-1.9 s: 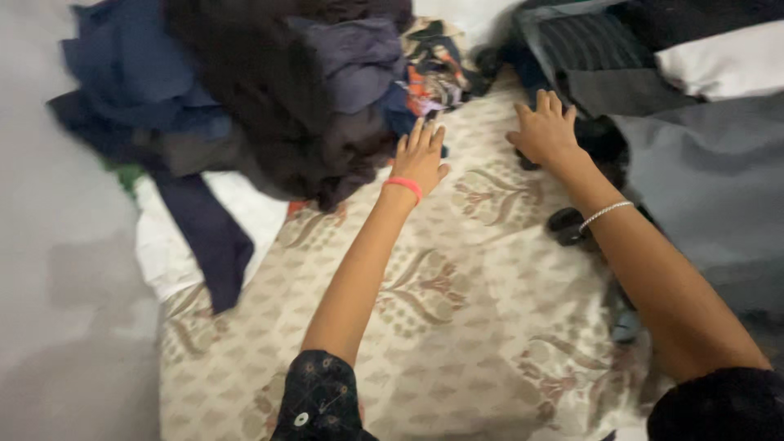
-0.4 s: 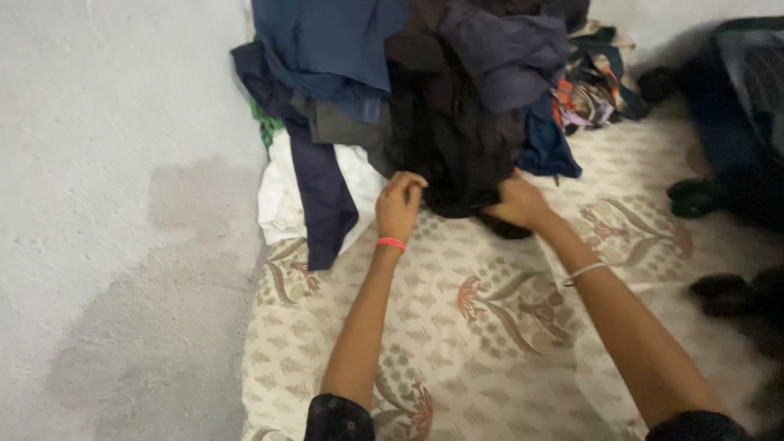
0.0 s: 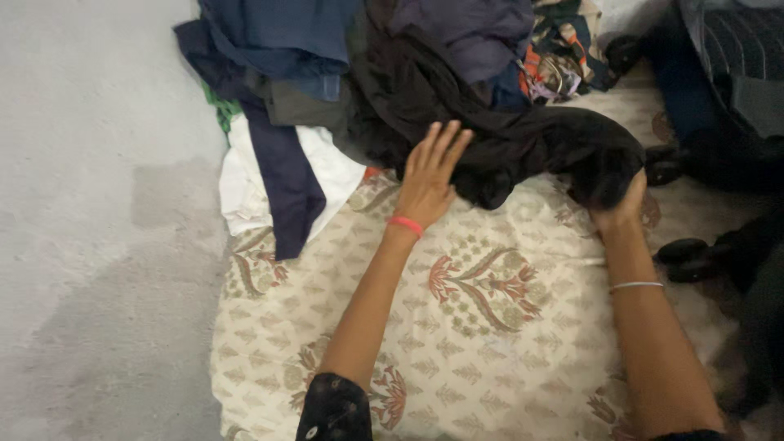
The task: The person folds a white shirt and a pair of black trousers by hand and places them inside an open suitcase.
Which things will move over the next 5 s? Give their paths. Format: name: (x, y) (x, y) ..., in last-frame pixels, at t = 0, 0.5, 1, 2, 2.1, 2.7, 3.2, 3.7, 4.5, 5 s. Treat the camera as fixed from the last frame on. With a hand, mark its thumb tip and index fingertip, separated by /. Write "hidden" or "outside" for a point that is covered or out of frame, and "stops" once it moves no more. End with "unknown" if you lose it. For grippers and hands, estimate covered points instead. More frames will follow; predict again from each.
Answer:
black trousers: (508, 145) (497, 167) (478, 184) (478, 160) (465, 156) (448, 181) (445, 168) (445, 160) (438, 174) (440, 178)
left hand: (451, 182)/(465, 128) (477, 160)/(453, 166) (404, 165)/(406, 154) (386, 166)/(392, 139) (366, 147)/(365, 116) (452, 159)/(454, 147) (398, 123)/(386, 118) (342, 87)/(335, 89) (370, 149)/(357, 138) (369, 146)/(368, 135)
right hand: (633, 151)/(608, 135) (604, 154)/(587, 143) (567, 141)/(589, 131) (598, 141)/(592, 116) (570, 154)/(566, 127) (514, 187)/(515, 165) (622, 136)/(620, 134) (589, 146)/(594, 134) (457, 163)/(461, 140) (478, 164)/(481, 143)

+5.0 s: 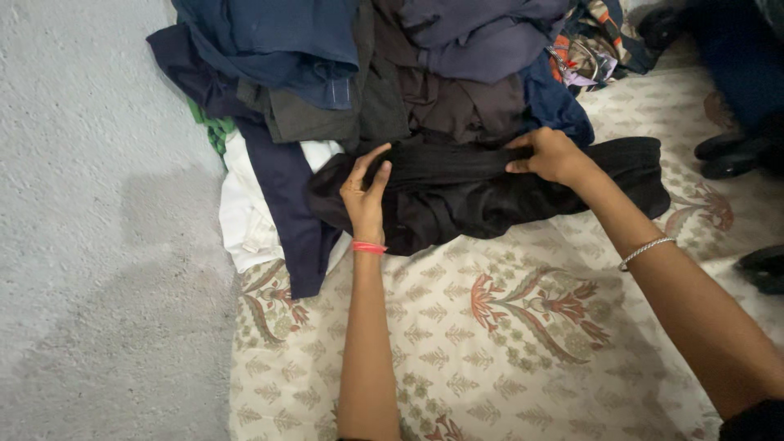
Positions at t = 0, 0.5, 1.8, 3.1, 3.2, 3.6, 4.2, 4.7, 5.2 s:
black trousers: (472, 190) (476, 187) (471, 185) (554, 145) (568, 153) (533, 162) (521, 167) (516, 164) (547, 159)
left hand: (390, 162)/(387, 148) (386, 159)/(375, 146) (370, 138)/(377, 132) (540, 48)/(545, 35) (576, 15)/(591, 2) (660, 76)/(643, 45) (639, 124)/(633, 98) (637, 130)/(639, 109) (564, 194)/(559, 132)
right hand: (510, 170)/(510, 145) (529, 163)/(537, 141) (544, 172)/(549, 154) (734, 123)/(750, 105) (745, 125)/(767, 110) (737, 127)/(770, 97) (669, 135)/(685, 111) (661, 142)/(681, 98) (736, 112)/(752, 98)

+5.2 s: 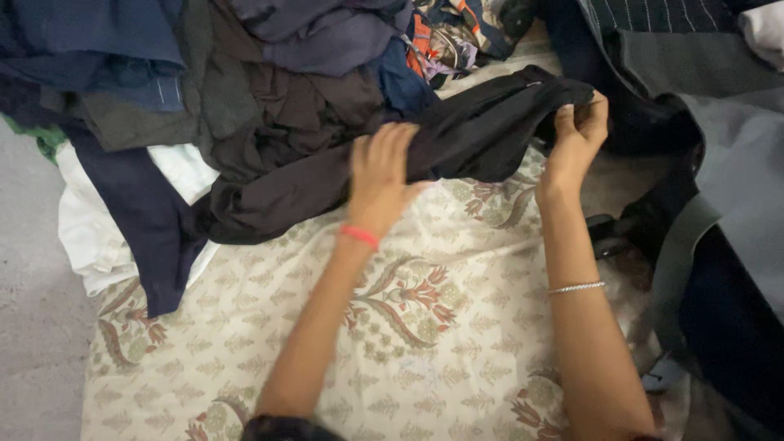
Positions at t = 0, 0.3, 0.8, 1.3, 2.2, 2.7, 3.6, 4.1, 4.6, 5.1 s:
black trousers: (410, 153) (385, 172) (389, 168) (371, 180) (362, 182) (387, 194) (387, 188) (400, 188) (397, 194) (395, 196)
left hand: (424, 187)/(406, 128) (338, 204)/(331, 173) (373, 163)/(358, 155) (432, 211)/(440, 194) (463, 185)/(438, 170) (462, 219)/(439, 194) (449, 210)/(444, 181) (452, 241)/(454, 222) (344, 195)/(347, 178) (377, 205)/(368, 192)
right hand: (558, 105)/(568, 92) (554, 113)/(564, 98) (525, 126)/(526, 123) (529, 120)/(530, 119) (556, 110)/(571, 98) (569, 102)/(585, 88) (584, 102)/(585, 91) (576, 112)/(588, 98) (570, 124)/(585, 112) (571, 125)/(586, 113)

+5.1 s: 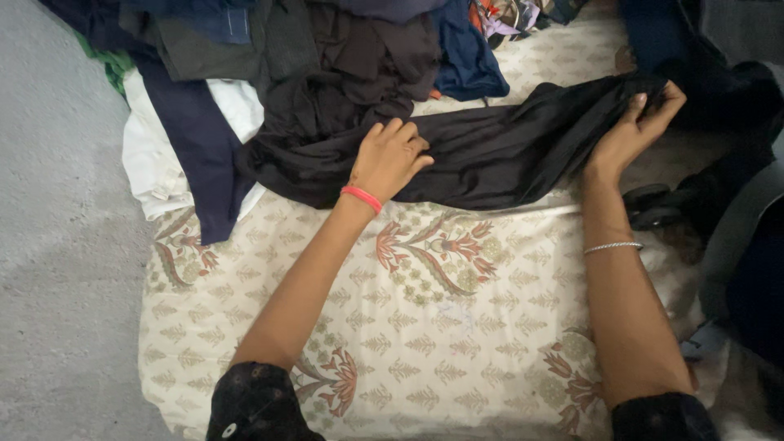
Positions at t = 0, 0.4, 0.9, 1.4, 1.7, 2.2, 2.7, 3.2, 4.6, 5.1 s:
black trousers: (447, 157) (450, 161) (447, 160) (455, 158) (449, 155) (448, 132) (478, 126) (482, 137) (470, 139) (428, 68)
left hand: (432, 161)/(425, 147) (418, 133)/(415, 134) (415, 134)/(409, 123) (431, 143)/(441, 130) (440, 200)/(440, 187) (412, 122)/(399, 110) (422, 141)/(385, 154) (430, 147)/(412, 137) (421, 129)/(412, 117) (338, 10)/outside
right hand: (639, 95)/(657, 82) (636, 95)/(654, 82) (635, 96)/(651, 84) (635, 96)/(651, 83) (635, 95)/(652, 83) (640, 91)/(661, 78) outside outside outside outside

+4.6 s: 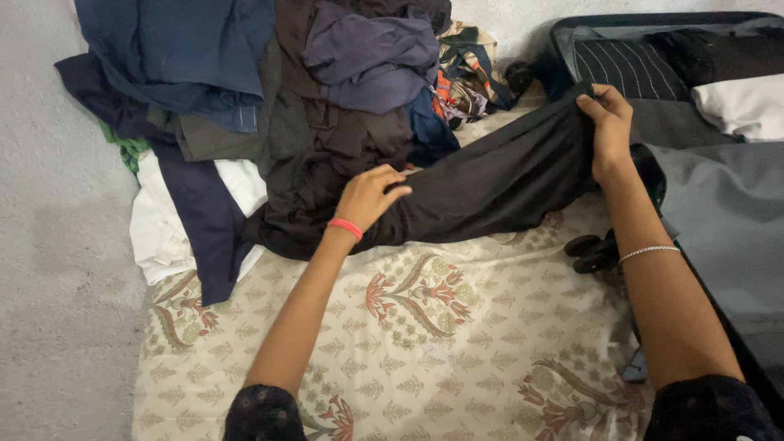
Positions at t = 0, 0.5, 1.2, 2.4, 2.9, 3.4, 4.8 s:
black trousers: (447, 196) (414, 147) (418, 207) (405, 191) (406, 197) stops
left hand: (409, 189)/(401, 181) (352, 112)/(356, 77) (456, 147)/(452, 127) (317, 187)/(329, 161) (359, 189)/(366, 184) (372, 198)/(366, 192) (369, 194)/(356, 184)
right hand: (582, 98)/(580, 92) (570, 88)/(570, 78) (454, 174)/(452, 160) (480, 176)/(482, 172) (487, 172)/(485, 169) stops

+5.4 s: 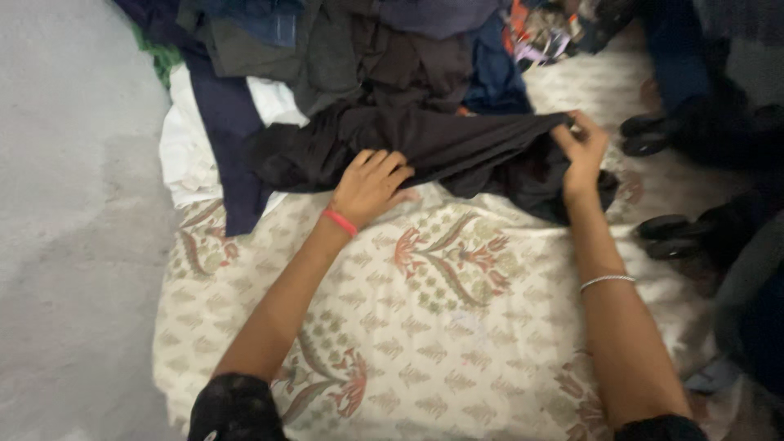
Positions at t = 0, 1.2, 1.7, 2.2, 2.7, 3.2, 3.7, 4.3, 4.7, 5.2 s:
black trousers: (447, 149) (490, 138) (465, 142) (484, 142) (458, 146) (466, 145) (469, 150) (455, 147) (452, 147) (455, 157)
left hand: (412, 194)/(409, 172) (376, 50)/(376, 43) (497, 73)/(492, 61) (390, 171)/(377, 120) (264, 111)/(265, 92) (379, 168)/(379, 160) (382, 169)/(369, 145) (381, 186)/(377, 184) (415, 125)/(416, 115) (422, 213)/(418, 195)
right hand: (555, 126)/(555, 119) (632, 65)/(626, 41) (492, 97)/(493, 54) (575, 110)/(573, 108) (564, 118)/(567, 116) (573, 119)/(574, 117) stops

